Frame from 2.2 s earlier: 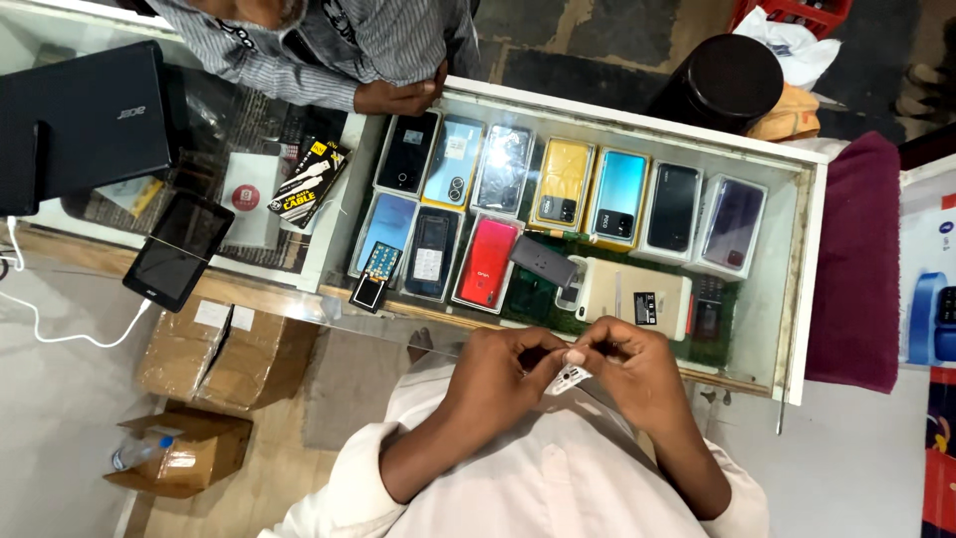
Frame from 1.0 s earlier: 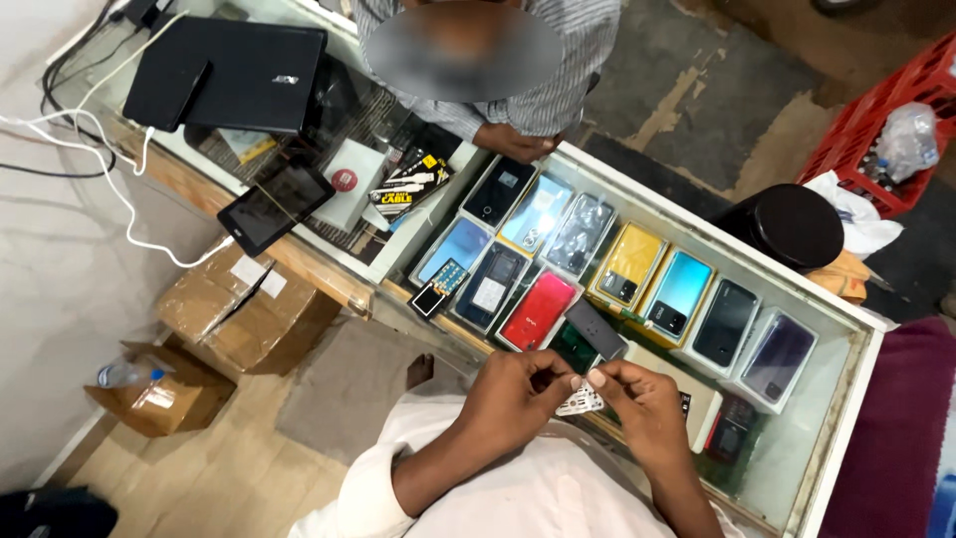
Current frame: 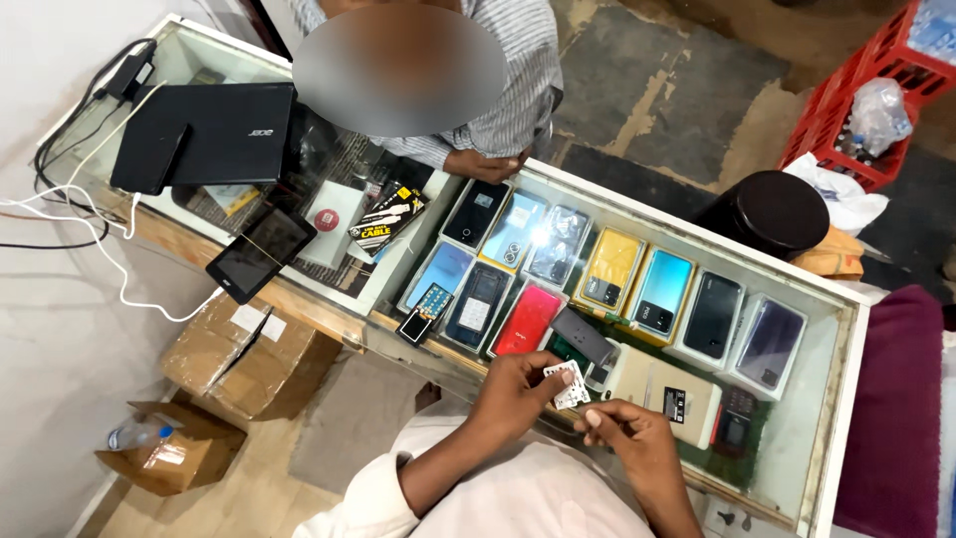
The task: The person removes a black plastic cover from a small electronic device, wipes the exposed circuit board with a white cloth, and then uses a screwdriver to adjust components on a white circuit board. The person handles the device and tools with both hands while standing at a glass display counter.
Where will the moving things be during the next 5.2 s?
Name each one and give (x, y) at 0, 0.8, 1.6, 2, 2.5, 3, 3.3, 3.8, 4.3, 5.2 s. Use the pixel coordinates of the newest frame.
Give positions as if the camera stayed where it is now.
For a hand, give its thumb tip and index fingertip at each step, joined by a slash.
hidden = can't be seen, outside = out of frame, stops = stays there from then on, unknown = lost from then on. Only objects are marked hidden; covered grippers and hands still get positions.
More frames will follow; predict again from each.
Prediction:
white keypad circuit sheet: (568, 384) (479, 358) (545, 354) (529, 381) (486, 396) (482, 371) (489, 361) (492, 353) (493, 364) (493, 364)
green and yellow screwdriver: hidden hidden hidden hidden hidden hidden (581, 320) (549, 434) (516, 442) (527, 438)
left hand: (571, 379)/(573, 379) (476, 347)/(468, 354) (495, 327)/(495, 340) (515, 370)/(506, 386) (470, 387)/(464, 400) (477, 366)/(474, 358) (483, 353)/(481, 338) (487, 364)/(495, 364) (475, 409)/(477, 414) (488, 417)/(491, 416)
right hand: (593, 417)/(584, 415) (511, 372)/(512, 376) (548, 360)/(549, 368) (541, 390)/(540, 394) (519, 424)/(517, 421) (573, 336)/(580, 329) (564, 310)/(572, 303) (537, 432)/(541, 418) (509, 445)/(513, 431) (546, 440)/(539, 431)

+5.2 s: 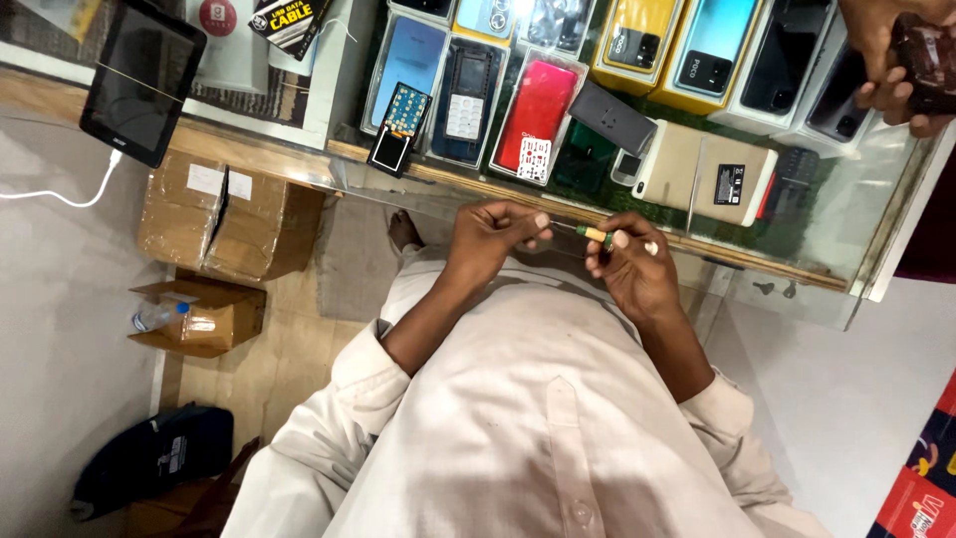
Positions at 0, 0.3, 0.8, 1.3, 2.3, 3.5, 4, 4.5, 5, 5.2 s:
green and yellow screwdriver: (592, 233) (591, 232) (585, 191) (579, 203) (580, 201) (545, 197) (601, 186) (591, 200) (579, 193) (577, 191)
left hand: (541, 220)/(543, 218) (539, 201)/(549, 212) (537, 173)/(545, 150) (534, 172)/(544, 152) (518, 182)/(545, 157) (528, 211)/(535, 130) (515, 168)/(525, 158) (539, 182)/(537, 142) (541, 178)/(545, 149) (539, 178)/(545, 148)
right hand: (617, 232)/(605, 223) (606, 228)/(581, 213) (581, 189)/(572, 168) (562, 194)/(563, 174) (566, 199)/(571, 171) (541, 179)/(538, 171) (584, 174)/(590, 154) (578, 197)/(583, 182) (571, 198)/(571, 179) (572, 197)/(570, 178)

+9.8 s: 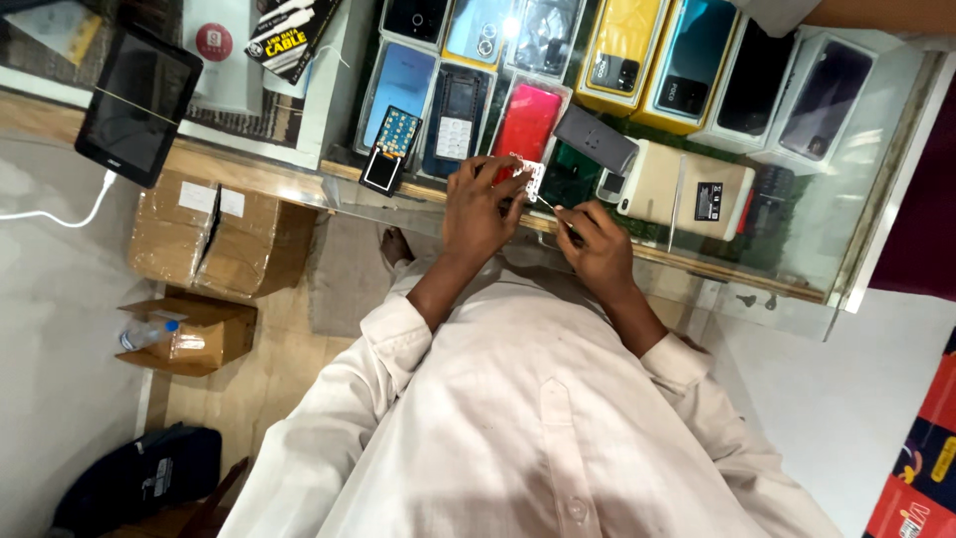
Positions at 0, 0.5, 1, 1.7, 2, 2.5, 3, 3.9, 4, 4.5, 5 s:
white keypad circuit sheet: (529, 179) (487, 173) (401, 173) (392, 174) (388, 176) (447, 181) (539, 187) stops
green and yellow screwdriver: (563, 221) (601, 204) hidden hidden hidden (590, 311) (592, 235) (573, 233) stops
left hand: (527, 194)/(534, 172) (486, 179)/(497, 156) (388, 180)/(408, 180) (374, 186)/(396, 184) (371, 191)/(395, 187) (439, 187)/(440, 164) (526, 210)/(542, 178) (532, 198)/(543, 177) stops
right hand: (553, 219)/(554, 206) (591, 194)/(590, 191) (528, 226)/(516, 233) (457, 264)/(448, 243) (480, 177)/(467, 152) (577, 287)/(571, 284) (581, 227)/(574, 217) (560, 227)/(565, 215) stops

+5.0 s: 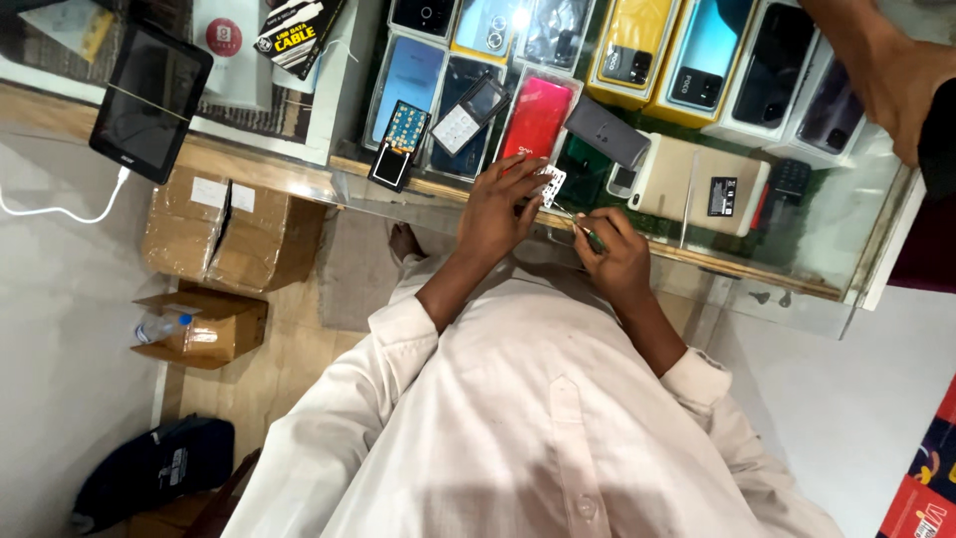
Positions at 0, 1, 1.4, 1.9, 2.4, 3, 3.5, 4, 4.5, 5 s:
green and yellow screwdriver: (584, 230) (566, 240) (568, 243) (571, 248) (570, 252) (576, 255) (574, 251) (572, 253) (569, 253) (596, 223)
left hand: (543, 197)/(555, 173) (542, 199)/(552, 175) (541, 198)/(552, 176) (540, 197)/(553, 175) (538, 198)/(552, 176) (533, 201)/(553, 179) (530, 200)/(552, 179) (532, 200)/(552, 177) (531, 199)/(551, 175) (538, 197)/(533, 128)

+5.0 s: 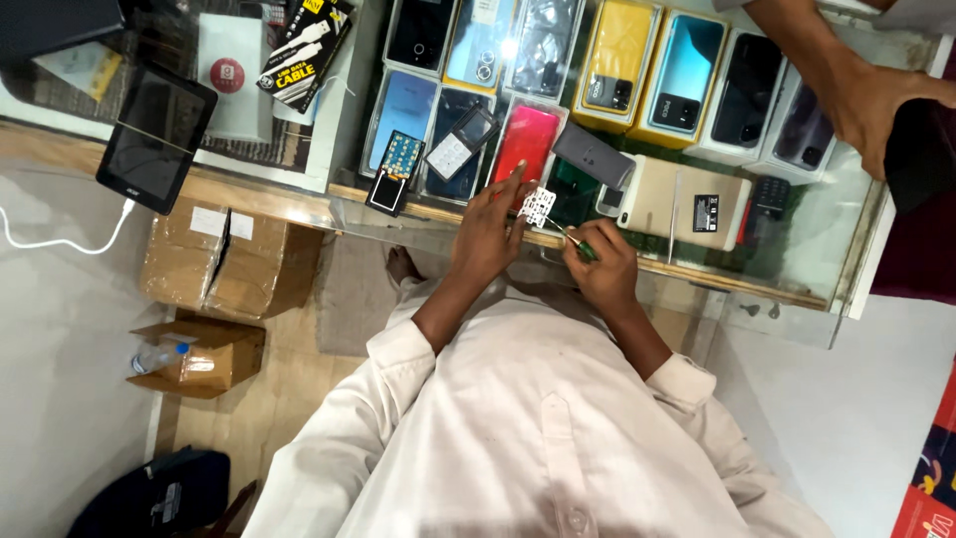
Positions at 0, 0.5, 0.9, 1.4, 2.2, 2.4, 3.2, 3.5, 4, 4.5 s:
white keypad circuit sheet: (536, 206) (535, 206) (530, 215) (530, 211) (574, 230) (559, 223) (576, 172) (600, 144) (624, 134) (551, 151)
green and yellow screwdriver: (574, 239) (667, 212) (656, 224) (646, 199) stops
left hand: (530, 217)/(522, 153) (528, 217)/(519, 160) (521, 216)/(525, 182) (464, 211)/(455, 238) (543, 242)/(544, 219) (559, 226)/(563, 225) (573, 182)/(577, 158) (592, 161)/(590, 165) (560, 184)/(574, 127) (524, 199)/(521, 172)
right hand: (562, 236)/(567, 228) (649, 212)/(660, 195) (645, 216)/(658, 200) (554, 243)/(567, 206) (596, 220)/(600, 213) (580, 213)/(581, 206) (587, 186)/(583, 176) (613, 159)/(611, 165) (613, 139)/(620, 129) (566, 161)/(573, 155)

